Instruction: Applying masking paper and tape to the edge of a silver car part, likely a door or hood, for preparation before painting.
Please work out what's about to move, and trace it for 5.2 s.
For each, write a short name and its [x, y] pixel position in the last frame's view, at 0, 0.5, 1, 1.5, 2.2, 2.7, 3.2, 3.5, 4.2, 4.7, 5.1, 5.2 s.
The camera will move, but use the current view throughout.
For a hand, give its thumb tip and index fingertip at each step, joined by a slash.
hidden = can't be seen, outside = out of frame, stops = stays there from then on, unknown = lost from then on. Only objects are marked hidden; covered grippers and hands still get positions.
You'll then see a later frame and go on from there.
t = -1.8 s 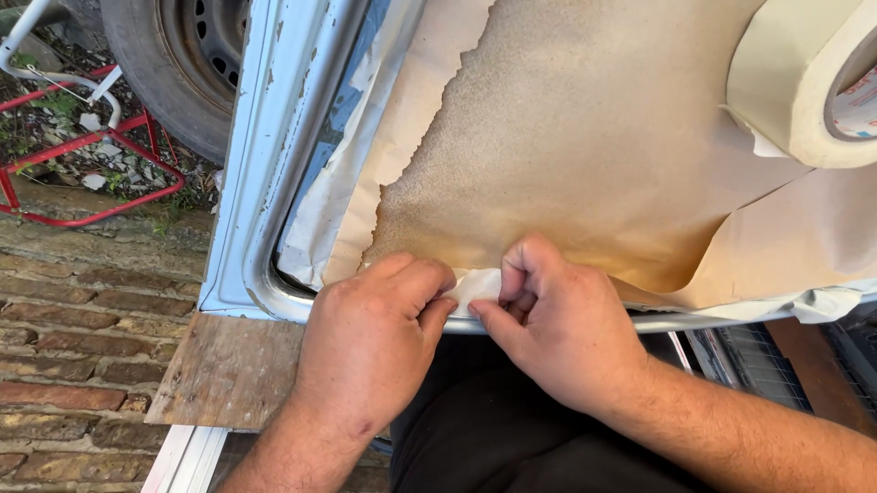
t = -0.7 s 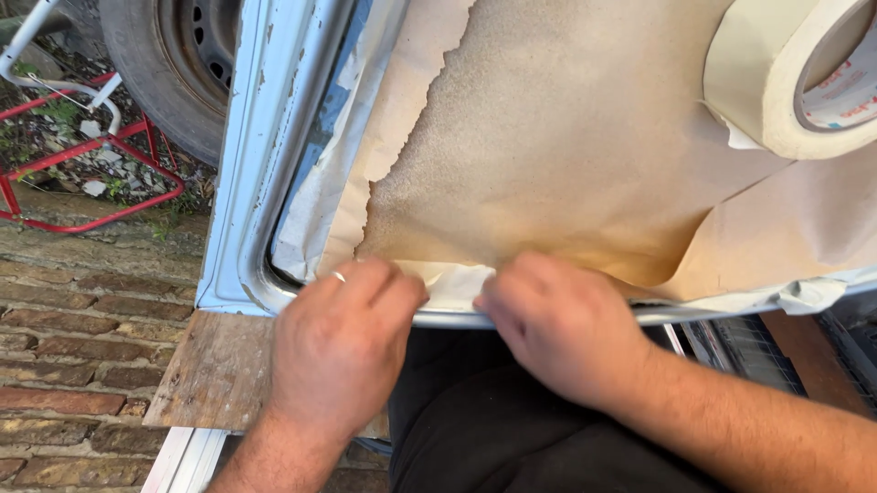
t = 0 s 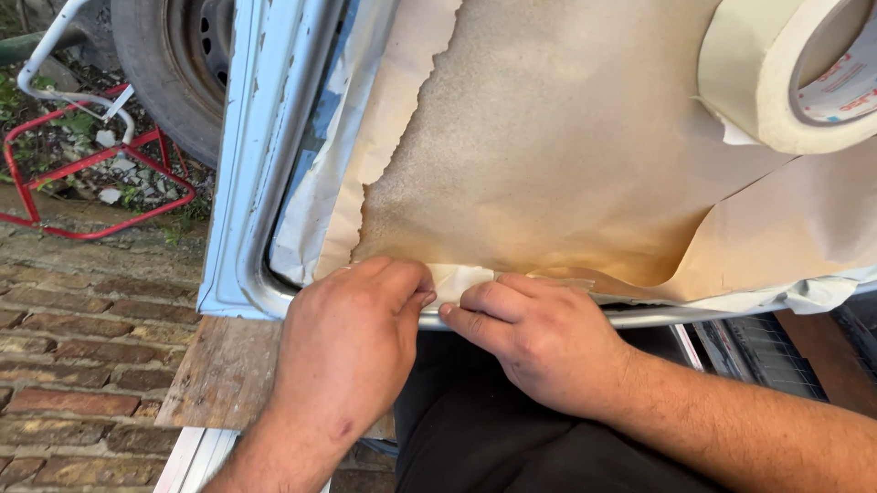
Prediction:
roll of cream masking tape: [795, 66] [795, 66] [795, 66] [795, 66] [795, 66] [795, 66] [795, 66] [795, 66] [770, 100] outside outside outside
strip of masking tape: [451, 282] [454, 279] [439, 285] [433, 277] [441, 291] stops
left hand: [409, 298]/[415, 298] [419, 299]/[417, 291] [388, 292]/[384, 276] [420, 328]/[432, 295] [455, 336]/[460, 304] [435, 321]/[432, 292] [427, 321]/[410, 263] [434, 335]/[464, 292] [447, 346]/[449, 332] outside/[694, 440] outside/[864, 480] outside/[824, 476]
right hand: [489, 337]/[447, 307] [486, 333]/[448, 304] [485, 330]/[451, 306] [487, 326]/[461, 301] [504, 332]/[502, 313] [498, 342]/[472, 298] [513, 365]/[494, 275] [520, 373]/[496, 293] [790, 163]/[798, 128] outside outside outside

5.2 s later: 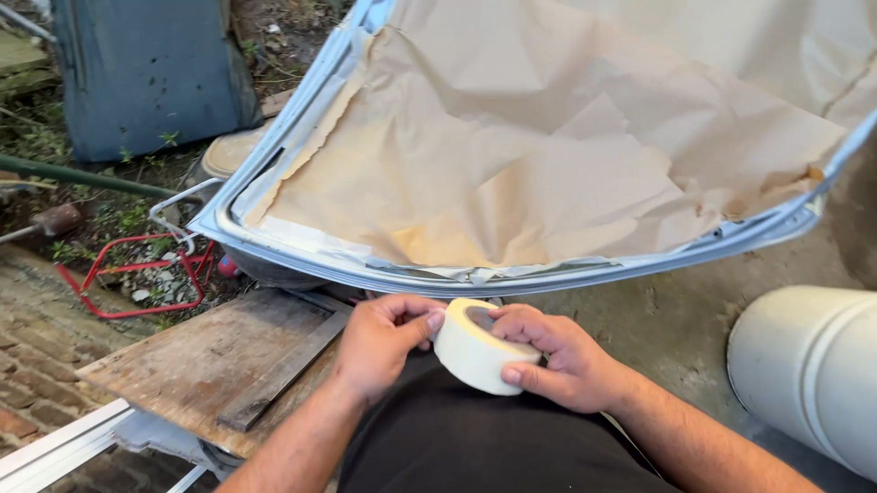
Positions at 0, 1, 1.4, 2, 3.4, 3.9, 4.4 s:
roll of cream masking tape: [485, 345] [319, 246] [432, 114] [393, 115] stops
strip of masking tape: hidden [287, 283] [86, 309] [287, 299] [303, 266] [358, 265] [370, 240]
left hand: [436, 320]/[441, 312] [237, 286]/[235, 275] [91, 324]/[63, 313] [257, 312]/[232, 290] [279, 270]/[264, 252] [318, 267]/[316, 261] [332, 234]/[332, 226]
right hand: [509, 375]/[495, 340] [329, 307]/[327, 299] [431, 168]/[406, 128] [383, 271]/[373, 254] [415, 251]/[414, 245] [398, 271]/[403, 272] [408, 250]/[415, 251]

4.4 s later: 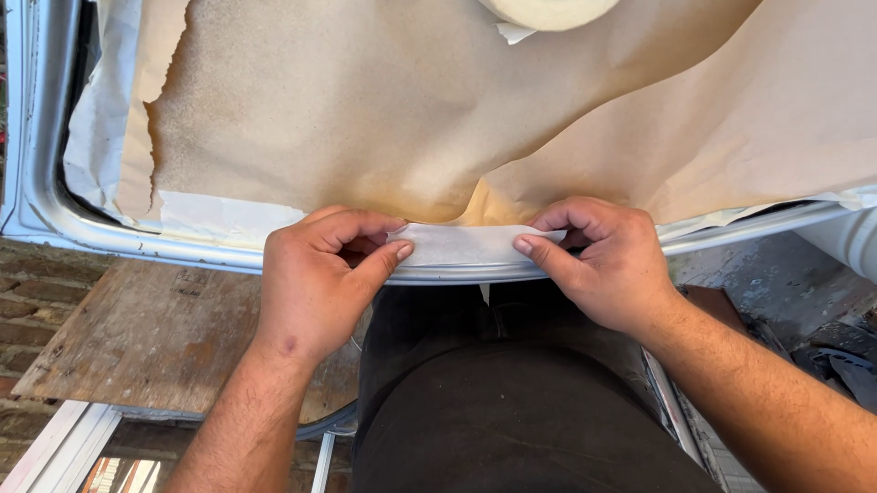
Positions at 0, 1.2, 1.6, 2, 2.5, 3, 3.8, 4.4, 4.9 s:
strip of masking tape: [466, 245] [451, 244] stops
left hand: [404, 251]/[397, 232] [397, 255]/[382, 220] [397, 256]/[386, 220] [399, 258]/[388, 221] [395, 256]/[385, 223] [394, 255]/[382, 218] [381, 249]/[382, 234] [379, 241]/[389, 256] [388, 275]/[395, 264]
right hand: [527, 247]/[539, 248] [512, 254]/[529, 247] [508, 254]/[526, 244] stops

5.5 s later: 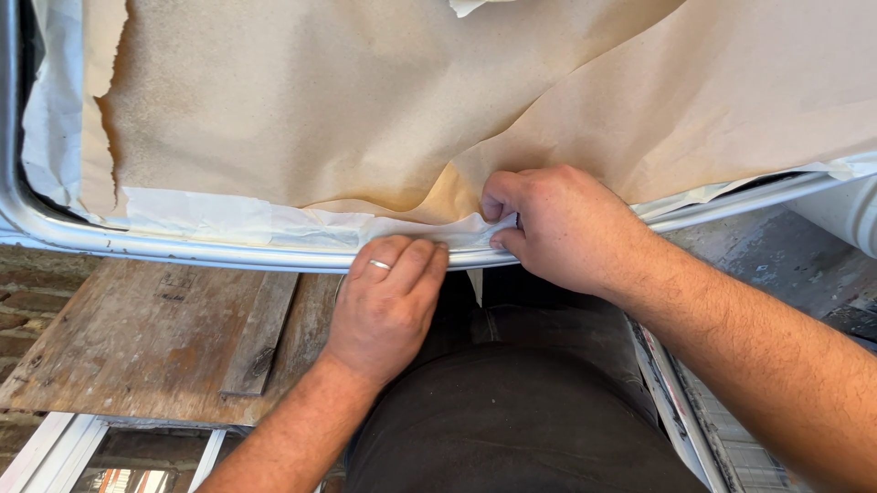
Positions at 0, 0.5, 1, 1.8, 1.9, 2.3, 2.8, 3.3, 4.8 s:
strip of masking tape: [432, 231] [438, 228] [446, 226] [436, 222] [526, 291] stops
left hand: [440, 265]/[446, 246] [474, 257]/[482, 248] [475, 259]/[494, 249] [477, 254]/[488, 243] [477, 251]/[484, 239] [465, 247]/[464, 235] [454, 260]/[455, 244] [404, 280]/[413, 249] [499, 281]/[473, 207]
right hand: [505, 248]/[502, 225] [516, 242]/[512, 223] [512, 243]/[511, 223] [512, 240]/[524, 218] [504, 260]/[501, 241] [497, 275]/[480, 238] [480, 316]/[463, 240] [485, 271]/[463, 245] [526, 308]/[512, 212]

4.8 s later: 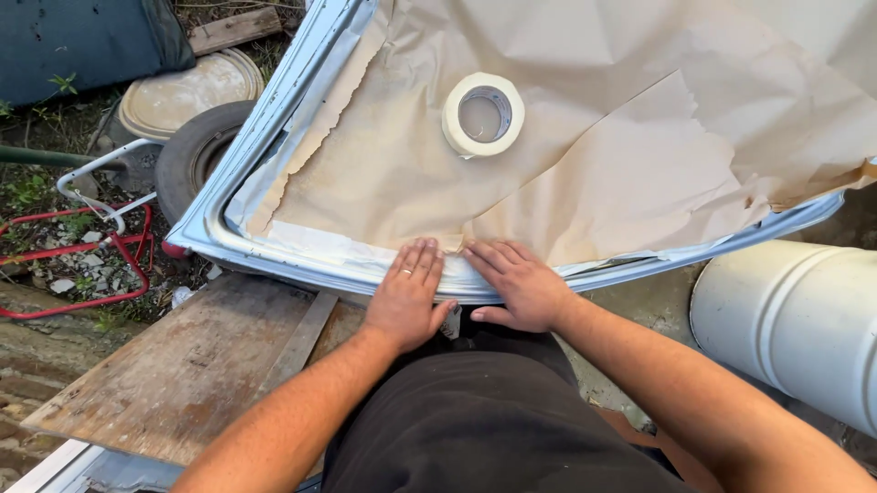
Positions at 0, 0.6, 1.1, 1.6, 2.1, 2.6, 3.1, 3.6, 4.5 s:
left hand: [458, 307]/[445, 255] [470, 316]/[472, 241] [508, 297]/[514, 227] [520, 267]/[544, 229] [510, 274]/[515, 269] [512, 265]/[510, 259] [507, 257]/[501, 257] [530, 267]/[524, 260] [622, 242]/[607, 239]
right hand: [473, 322]/[469, 259] [480, 281]/[478, 221] [562, 201]/[571, 158] [550, 232]/[580, 156] [564, 288]/[561, 260] [553, 262]/[557, 256] [536, 296]/[527, 273] [647, 270]/[648, 250] [658, 228]/[676, 224]

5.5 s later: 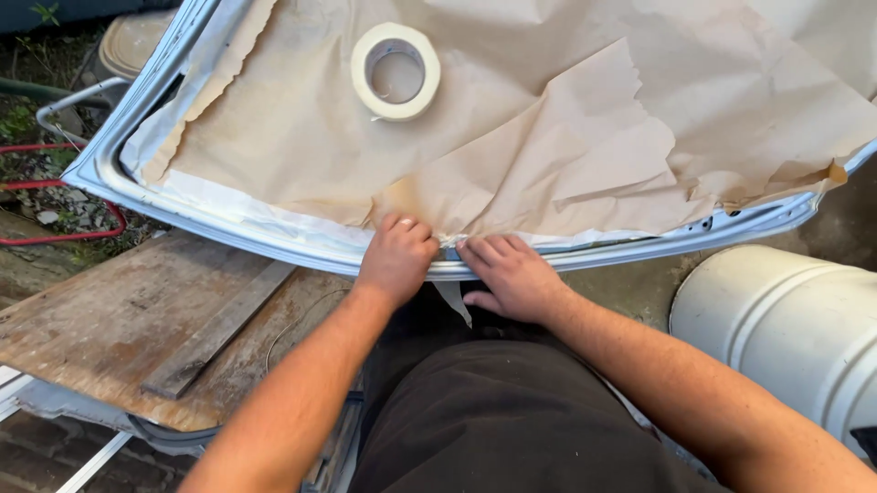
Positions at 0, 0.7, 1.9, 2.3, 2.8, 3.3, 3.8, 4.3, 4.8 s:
left hand: [436, 245]/[431, 245] [342, 267]/[349, 245] [323, 271]/[327, 257] [437, 293]/[438, 284] [616, 257]/[610, 252] [613, 249]/[605, 241] [611, 252]/[605, 231] [537, 233]/[530, 183] [402, 282]/[389, 263]
right hand: [467, 299]/[464, 246] [433, 214]/[445, 208] [562, 260]/[562, 242] [646, 245]/[635, 238] [676, 248]/[660, 239] [643, 239]/[645, 241] [648, 237]/[656, 233] [647, 237]/[653, 224] [573, 299]/[579, 290]

